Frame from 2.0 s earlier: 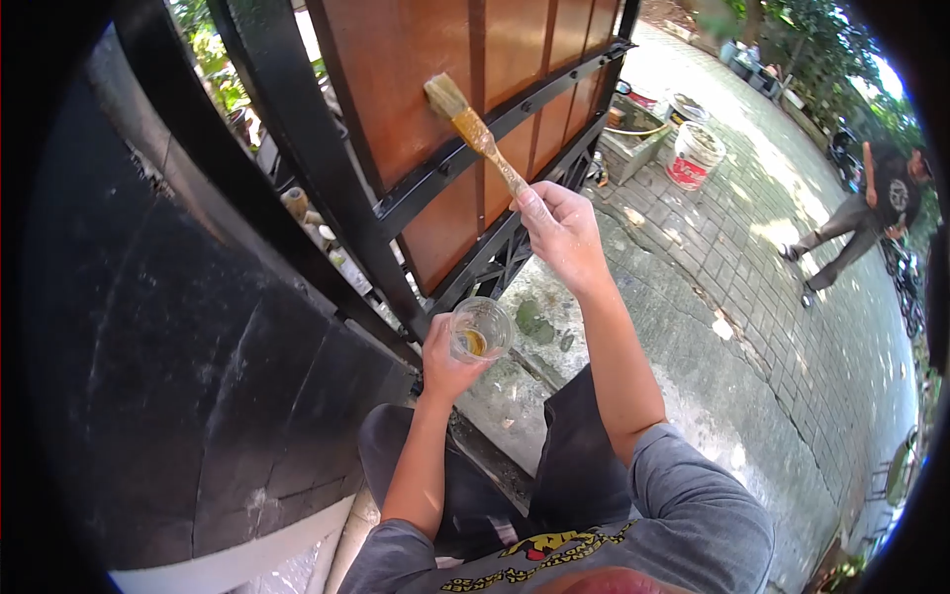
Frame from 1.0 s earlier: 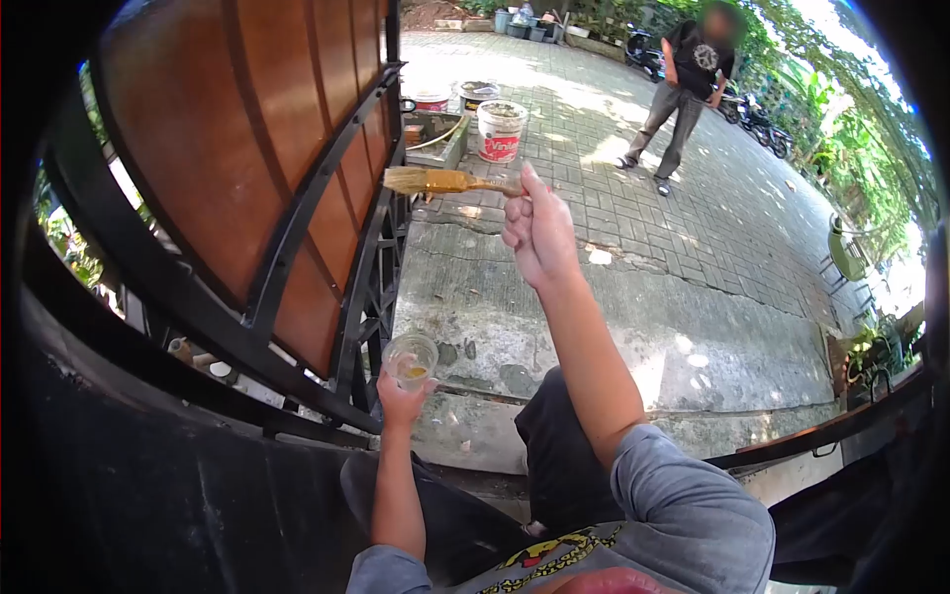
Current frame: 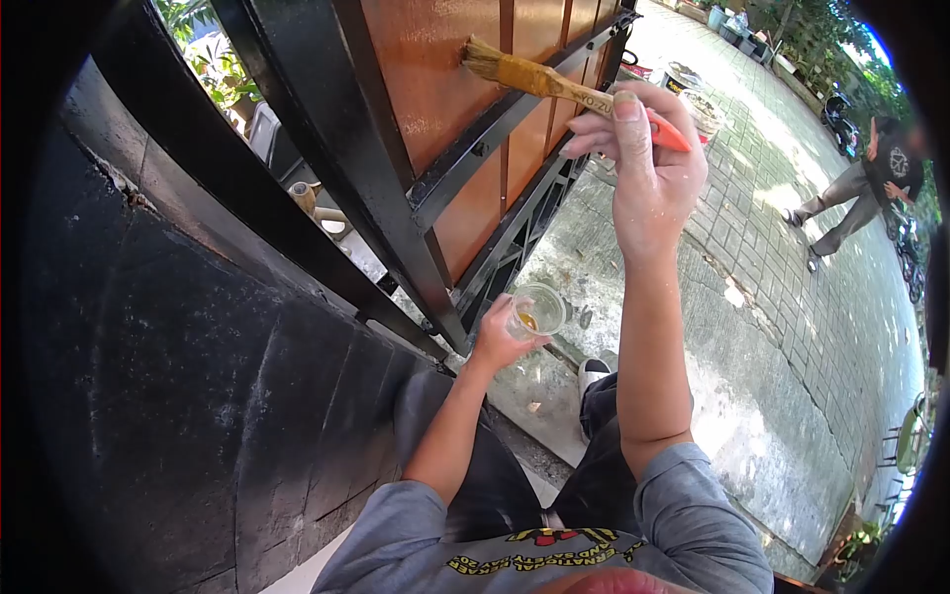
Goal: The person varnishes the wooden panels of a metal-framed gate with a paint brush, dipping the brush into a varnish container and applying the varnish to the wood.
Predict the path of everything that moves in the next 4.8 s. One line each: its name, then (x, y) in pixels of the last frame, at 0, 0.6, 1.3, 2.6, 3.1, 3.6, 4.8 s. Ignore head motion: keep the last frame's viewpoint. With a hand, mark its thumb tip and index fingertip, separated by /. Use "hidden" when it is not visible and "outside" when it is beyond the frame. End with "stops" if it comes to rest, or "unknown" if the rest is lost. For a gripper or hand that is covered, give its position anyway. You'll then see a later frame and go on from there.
paint brush with orange-tipped handle: (572, 92) (559, 94) (542, 111) (568, 117) (533, 142) (558, 113) (578, 112)
right hand: (620, 100)/(616, 92) (636, 113)/(609, 92) (584, 131)/(565, 119) (613, 122)/(598, 122) (546, 149)/(542, 150) (580, 124)/(571, 121) (636, 95)/(613, 100)

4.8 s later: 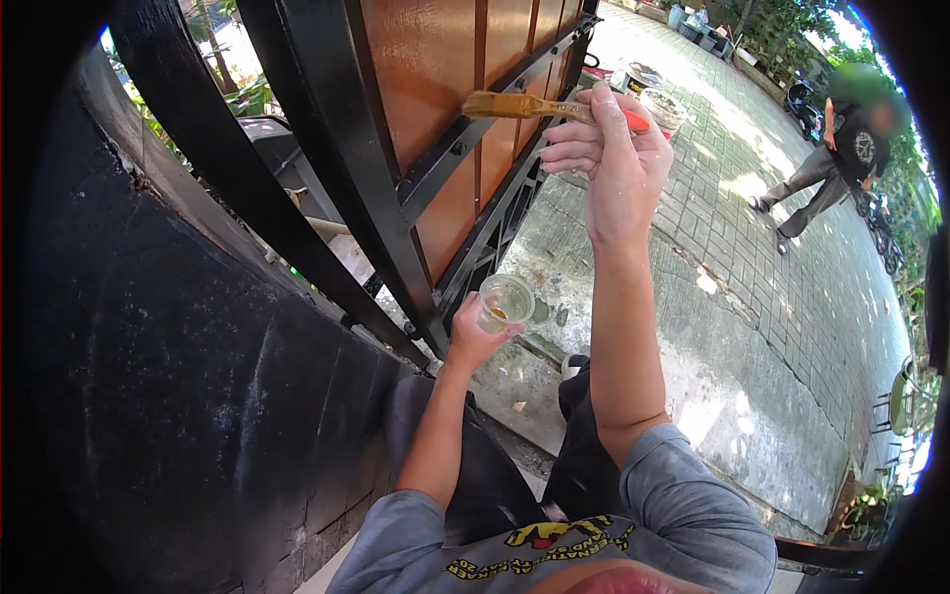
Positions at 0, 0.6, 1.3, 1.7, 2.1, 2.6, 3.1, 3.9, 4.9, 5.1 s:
paint brush with orange-tipped handle: (549, 108) (510, 153) (624, 175) (595, 261) (580, 247) (580, 240) (640, 178) (663, 6) outside (550, 6)
clear plastic varnish cup: (505, 303) (503, 301) (509, 303) (505, 305) (498, 304) (504, 304) (550, 305) (548, 295) (558, 225) (569, 225)
left hand: (521, 326)/(499, 297) (519, 324)/(497, 296) (523, 325)/(506, 295) (520, 328)/(504, 298) (517, 325)/(497, 296) (524, 323)/(503, 295) (570, 319)/(546, 287) (575, 304)/(541, 279) (586, 241)/(546, 219) (596, 245)/(558, 216)
right hand: (601, 90)/(580, 97) (583, 96)/(546, 118) (641, 140)/(635, 163) (606, 251)/(610, 257) (596, 247)/(594, 243) (586, 258)/(575, 252) (659, 194)/(644, 181) (697, 25)/(670, 4) outside (578, 56)/(570, 21)

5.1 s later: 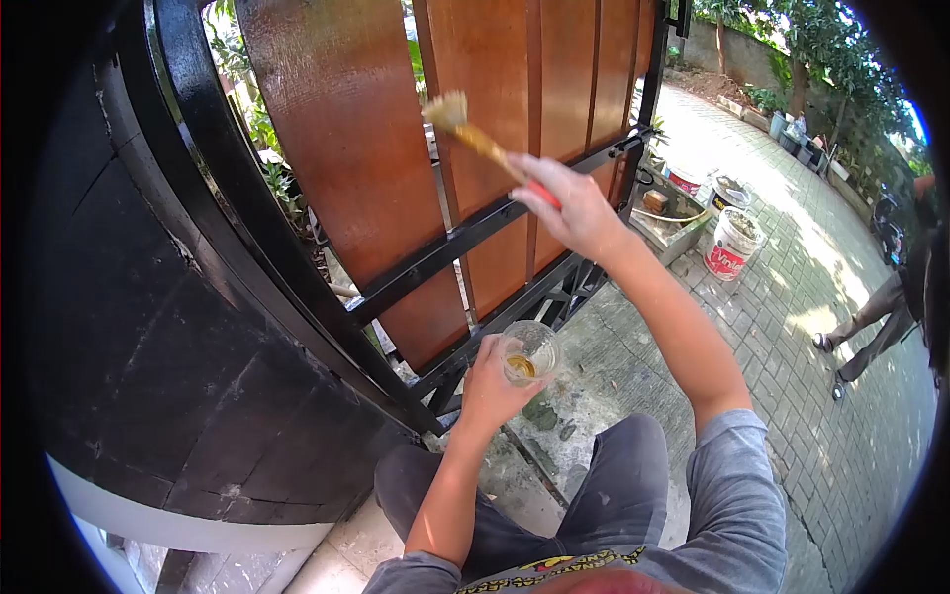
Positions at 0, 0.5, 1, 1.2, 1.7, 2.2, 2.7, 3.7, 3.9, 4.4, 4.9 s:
paint brush with orange-tipped handle: (490, 148) (544, 52) (503, 210) (539, 115) (505, 167) (568, 144) (518, 201) (521, 229) (521, 237) (558, 203) (565, 193)
clear plastic varnish cup: (524, 355) (521, 386) (496, 371) (520, 390) (485, 417) (376, 426) (321, 397) (327, 430) (453, 397) (524, 394) (537, 401)
left hand: (545, 379)/(517, 344) (547, 405)/(518, 374) (517, 395)/(490, 366) (530, 414)/(504, 375) (502, 438)/(480, 405) (412, 423)/(385, 409) (348, 390)/(278, 395) (362, 397)/(309, 389) (489, 397)/(456, 362) (535, 417)/(518, 378) (541, 425)/(524, 389)
right hand: (515, 200)/(512, 162) (562, 97)/(561, 68) (534, 237)/(520, 204) (566, 153)/(559, 116) (526, 189)/(517, 163) (589, 156)/(576, 140) (540, 227)/(531, 201) (536, 245)/(535, 234) (539, 250)/(536, 238) (565, 215)/(565, 213) (587, 204)/(581, 203)

